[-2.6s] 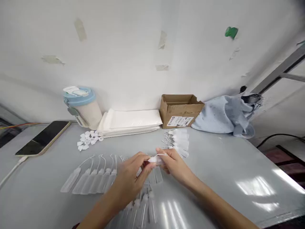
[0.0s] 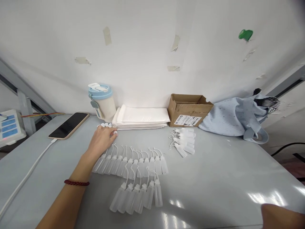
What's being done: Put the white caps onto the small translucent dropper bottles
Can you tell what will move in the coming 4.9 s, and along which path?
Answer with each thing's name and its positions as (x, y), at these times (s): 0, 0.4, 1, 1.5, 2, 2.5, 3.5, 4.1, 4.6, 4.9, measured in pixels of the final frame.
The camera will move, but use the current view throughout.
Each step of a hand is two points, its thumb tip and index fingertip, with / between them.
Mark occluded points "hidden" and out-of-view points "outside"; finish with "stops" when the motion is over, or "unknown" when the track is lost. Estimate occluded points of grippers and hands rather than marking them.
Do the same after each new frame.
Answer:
translucent dropper bottle: (164, 165) (164, 165) (164, 166) (167, 157) (162, 158) (163, 160) (164, 161) (165, 156) stops
white dropper cap: (115, 132) (118, 133) (124, 131) (155, 153) (155, 155) (157, 158) (159, 159) (155, 154) (156, 156) (157, 156)
left hand: (117, 133)/(117, 130) (117, 135)/(120, 132) (125, 132)/(123, 132) (157, 155)/(156, 155) (157, 157)/(156, 158) (158, 160)/(158, 163) (161, 161)/(164, 164) (158, 153)/(159, 156) (158, 153)/(152, 168) (160, 156)/(159, 165)

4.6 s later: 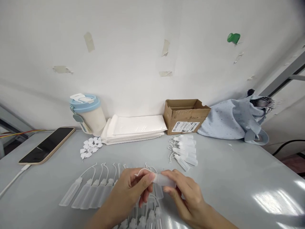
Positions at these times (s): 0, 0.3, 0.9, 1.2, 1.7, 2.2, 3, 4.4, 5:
translucent dropper bottle: (164, 181) (165, 177) (165, 181) (164, 179) (165, 181) (163, 181) (189, 149) hidden hidden
white dropper cap: (153, 177) (155, 177) (154, 179) (154, 177) (155, 180) (154, 179) (181, 144) hidden hidden
left hand: (156, 173)/(150, 195) (159, 177)/(158, 188) (157, 179)/(157, 187) (155, 173)/(150, 195) (155, 180)/(152, 192) (155, 176)/(148, 196) (111, 145)/(111, 148) (97, 150)/(92, 151) (103, 147)/(98, 150)
right hand: (168, 187)/(160, 176) (165, 176)/(159, 181) (163, 182)/(157, 187) (164, 183)/(157, 183) (164, 179)/(158, 187) (162, 186)/(156, 179) (184, 147)/(182, 144) (165, 195)/(162, 192) outside/(163, 219)

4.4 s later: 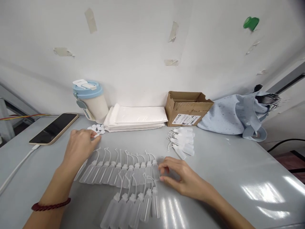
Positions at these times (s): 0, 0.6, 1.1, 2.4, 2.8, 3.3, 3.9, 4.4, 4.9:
translucent dropper bottle: (155, 204) (155, 204) (157, 206) (159, 184) (158, 172) (157, 175) (155, 172) (157, 172) (160, 172)
white dropper cap: hidden hidden hidden (144, 154) (150, 160) (151, 160) (150, 162) (152, 164) (154, 167)
left hand: (100, 135)/(95, 136) (106, 133)/(101, 136) (109, 133)/(104, 135) (146, 151)/(145, 157) (152, 156)/(151, 162) (153, 157)/(153, 162) (153, 160)/(151, 166) (153, 161)/(152, 168) (153, 167)/(156, 168)
right hand: (162, 178)/(159, 175) (156, 228)/(158, 197) (161, 228)/(157, 194) (162, 198)/(157, 174) (163, 183)/(157, 162) (163, 182)/(155, 163) (169, 180)/(154, 184) (166, 182)/(158, 182) (163, 171)/(167, 176)

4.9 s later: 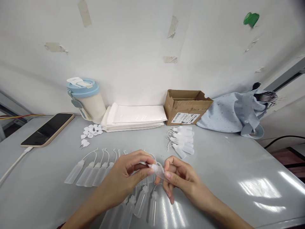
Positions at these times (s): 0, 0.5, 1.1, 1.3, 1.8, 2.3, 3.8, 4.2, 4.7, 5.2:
translucent dropper bottle: (161, 172) (161, 170) (166, 174) (164, 166) (165, 171) (166, 169) (193, 136) hidden hidden hidden
white dropper cap: (154, 167) (154, 166) (154, 171) (153, 163) (153, 167) (156, 169) (185, 134) hidden hidden hidden
left hand: (154, 168)/(157, 168) (155, 164)/(154, 171) (155, 171)/(158, 174) (153, 164)/(157, 167) (155, 166)/(153, 183) (156, 171)/(158, 178) (109, 131)/(110, 133) (88, 133)/(87, 134) (85, 141)/(82, 142) (92, 141)/(87, 144)
right hand: (164, 172)/(167, 176) (168, 177)/(163, 182) (165, 166)/(166, 170) (169, 172)/(165, 164) (172, 176)/(167, 168) (171, 164)/(169, 170) (189, 132)/(190, 130) (190, 139)/(189, 139) (178, 152)/(176, 154) (170, 172)/(168, 177)

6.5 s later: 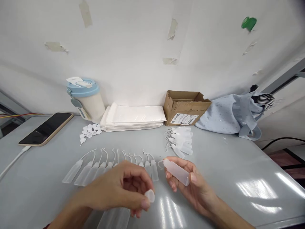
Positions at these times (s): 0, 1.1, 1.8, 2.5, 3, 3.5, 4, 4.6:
translucent dropper bottle: (178, 172) (170, 173) (169, 178) (165, 173) (163, 169) stops
white dropper cap: (150, 196) (155, 173) (157, 175) (154, 173) (153, 167) stops
left hand: (149, 202)/(149, 193) (156, 174)/(159, 172) (156, 177)/(162, 177) (158, 170)/(156, 168) (156, 170)/(156, 162) (155, 166)/(155, 165) (156, 164)/(156, 165) (157, 169)/(156, 168)
right hand: (190, 179)/(166, 162) (170, 167)/(161, 173) (167, 163)/(166, 170) (164, 172)/(168, 169) (165, 164)/(160, 171) (165, 172)/(162, 166) (167, 176)/(163, 168) (166, 168)/(164, 170)

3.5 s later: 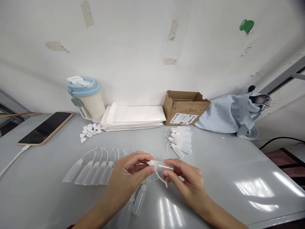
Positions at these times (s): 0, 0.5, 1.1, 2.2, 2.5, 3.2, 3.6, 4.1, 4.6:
translucent dropper bottle: (164, 167) (163, 167) (165, 168) (166, 170) (169, 171) (167, 173) (182, 141) (182, 152) (183, 162)
white dropper cap: (152, 164) (153, 167) (154, 165) (158, 171) (157, 170) (161, 175) (173, 138) (174, 147) (176, 157)
left hand: (155, 165)/(155, 163) (156, 162)/(156, 164) (158, 168)/(156, 167) (157, 175)/(159, 176) (160, 170)/(158, 183) (159, 180)/(162, 179) (125, 141)/(127, 143) (82, 130)/(81, 132) (86, 130)/(84, 132)
right hand: (165, 170)/(162, 165) (167, 174)/(163, 166) (166, 166)/(164, 169) (168, 162)/(169, 178) (170, 175)/(164, 168) (167, 159)/(170, 176) (181, 143)/(179, 140) (178, 146)/(176, 146) (183, 159)/(183, 158)

